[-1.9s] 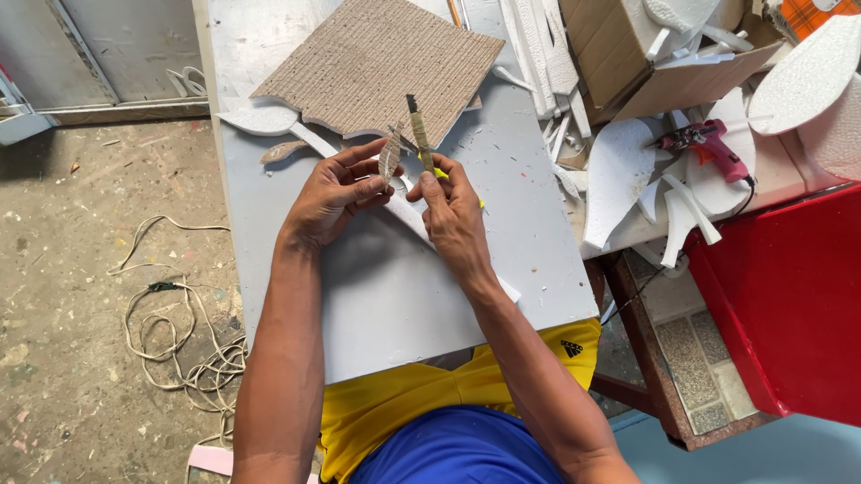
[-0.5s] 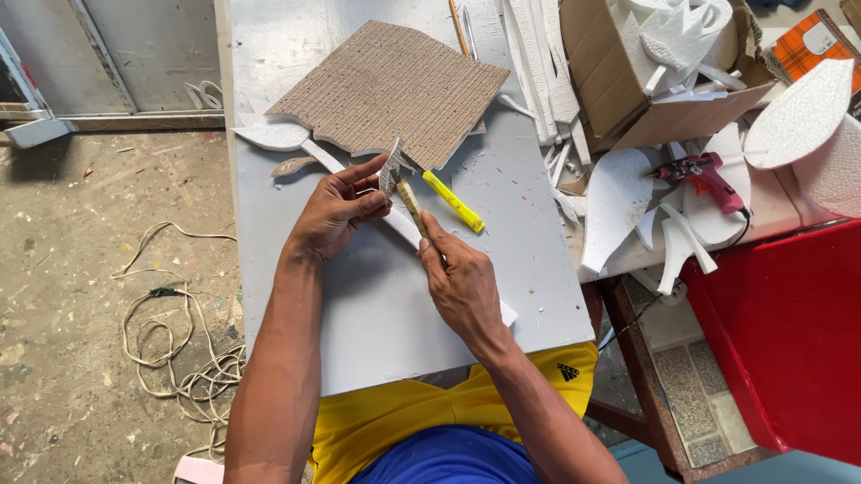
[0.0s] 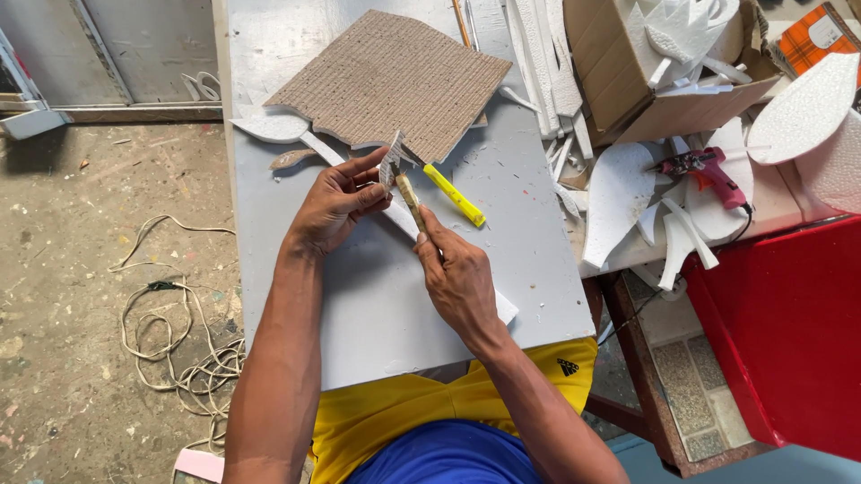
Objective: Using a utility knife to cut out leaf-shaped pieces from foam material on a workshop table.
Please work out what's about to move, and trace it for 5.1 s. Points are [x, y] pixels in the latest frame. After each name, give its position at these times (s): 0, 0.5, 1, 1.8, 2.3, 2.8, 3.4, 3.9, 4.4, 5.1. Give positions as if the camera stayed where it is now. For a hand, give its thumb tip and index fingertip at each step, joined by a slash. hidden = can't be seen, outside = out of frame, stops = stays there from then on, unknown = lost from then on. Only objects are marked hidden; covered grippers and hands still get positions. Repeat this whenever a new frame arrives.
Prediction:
knife with tape-wrapped handle: [414, 207] [416, 206] [413, 208] [402, 204] [402, 204] [429, 195] [446, 151] [419, 201] [414, 199] [422, 198]
right hand: [424, 235]/[420, 202] [427, 239]/[426, 207] [422, 239]/[421, 207] [412, 246]/[408, 210] [413, 245]/[411, 211] [435, 223]/[437, 193] [419, 190]/[439, 168] [431, 230]/[428, 203] [426, 227]/[425, 200] [433, 229]/[432, 200]

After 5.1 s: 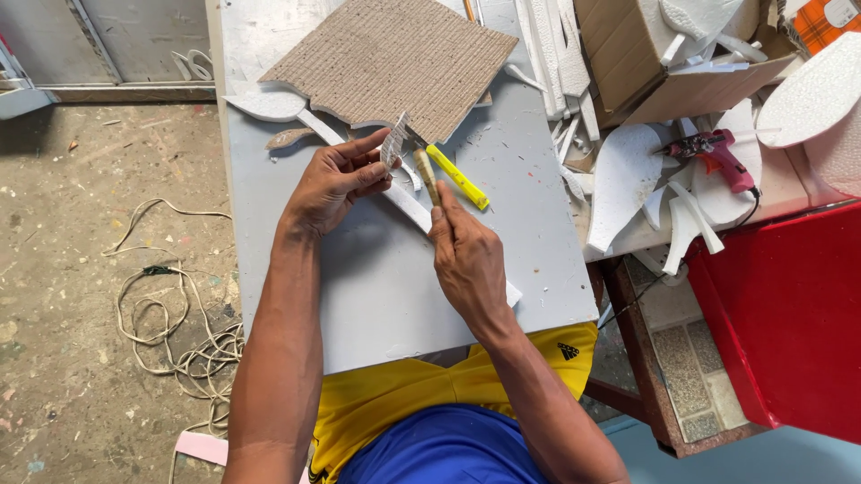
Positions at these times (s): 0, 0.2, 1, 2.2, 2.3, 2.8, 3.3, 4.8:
small brown leaf-shaped foam piece: [393, 144] [390, 141] [388, 141] [402, 148] [401, 167] [390, 162] [403, 174] [379, 143]
knife with tape-wrapped handle: [428, 177] [423, 172] [407, 174] [455, 142] [460, 130] [431, 153] [446, 136] [414, 186]
left hand: [384, 168]/[386, 132] [384, 167]/[382, 126] [381, 167]/[380, 128] [389, 175]/[392, 135] [387, 181]/[401, 153] [374, 153]/[382, 141] [405, 161]/[412, 150] [375, 130]/[369, 129]
right hand: [440, 209]/[437, 180] [431, 202]/[432, 170] [415, 212]/[415, 177] [440, 172]/[457, 146] [433, 158]/[455, 140] [419, 195]/[427, 189] [410, 179]/[429, 183] [425, 212]/[421, 183]

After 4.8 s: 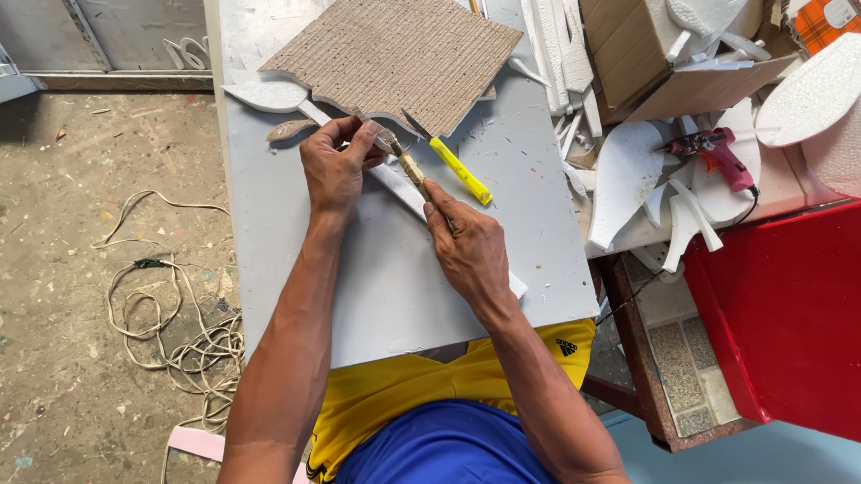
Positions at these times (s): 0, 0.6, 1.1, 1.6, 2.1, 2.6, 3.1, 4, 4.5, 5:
knife with tape-wrapped handle: [418, 180] [416, 179] [421, 172] [411, 178] [409, 176] [424, 171] [443, 147] [414, 138] [406, 171] [401, 170]
right hand: [430, 207]/[426, 177] [428, 203]/[422, 174] [434, 201]/[430, 172] [426, 208]/[421, 182] [425, 206]/[421, 180] [437, 201]/[435, 177] [416, 181]/[438, 165] [417, 163]/[420, 154] [415, 195]/[413, 172] [416, 195]/[413, 171]

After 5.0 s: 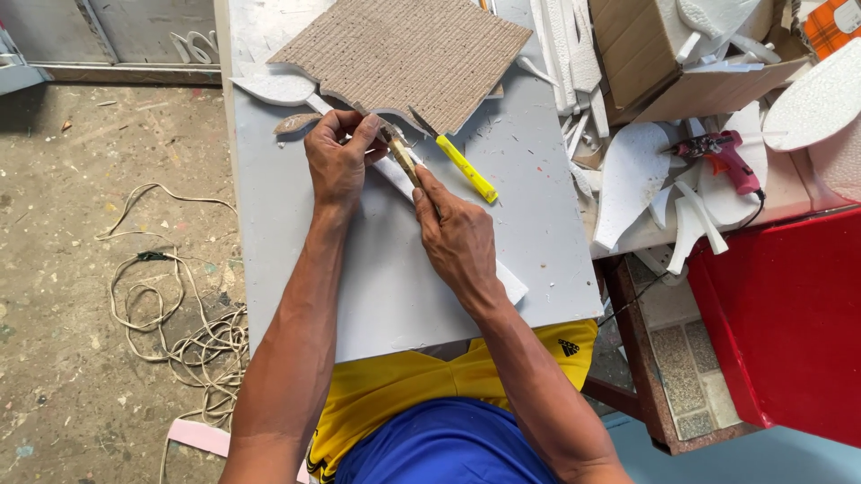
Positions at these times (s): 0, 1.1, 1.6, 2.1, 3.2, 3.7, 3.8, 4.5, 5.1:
knife with tape-wrapped handle: [408, 167] [395, 166] [397, 167] [422, 152] [418, 94] [413, 138] [410, 148] [406, 155] [403, 154]
right hand: [422, 192]/[419, 167] [411, 200]/[407, 168] [414, 202]/[410, 170] [426, 179]/[431, 160] [396, 127]/[413, 122] [419, 164]/[424, 143] [419, 172]/[421, 148] [418, 175]/[415, 153] [415, 176]/[410, 153]

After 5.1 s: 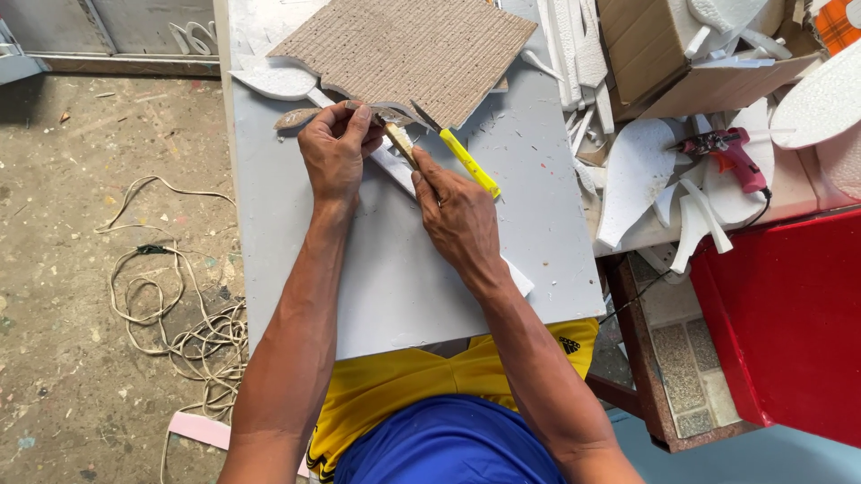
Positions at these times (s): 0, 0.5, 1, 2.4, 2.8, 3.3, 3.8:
small brown leaf-shaped foam piece: [389, 116] [389, 117] [388, 117] [387, 118] [387, 117] [407, 118] [413, 142]
knife with tape-wrapped handle: [406, 149] [402, 150] [398, 151] [398, 151] [446, 133] [428, 105] [449, 92]
left hand: [369, 106]/[366, 105] [368, 105]/[365, 104] [366, 103]/[365, 103] [364, 105]/[365, 106] [365, 103]/[364, 101] [410, 125]/[392, 88] [415, 140]/[426, 131]
right hand: [417, 172]/[413, 148] [419, 180]/[412, 152] [416, 182]/[407, 150] [417, 182]/[408, 152] [452, 166]/[454, 140] [407, 146]/[430, 122] [425, 130]/[446, 116]

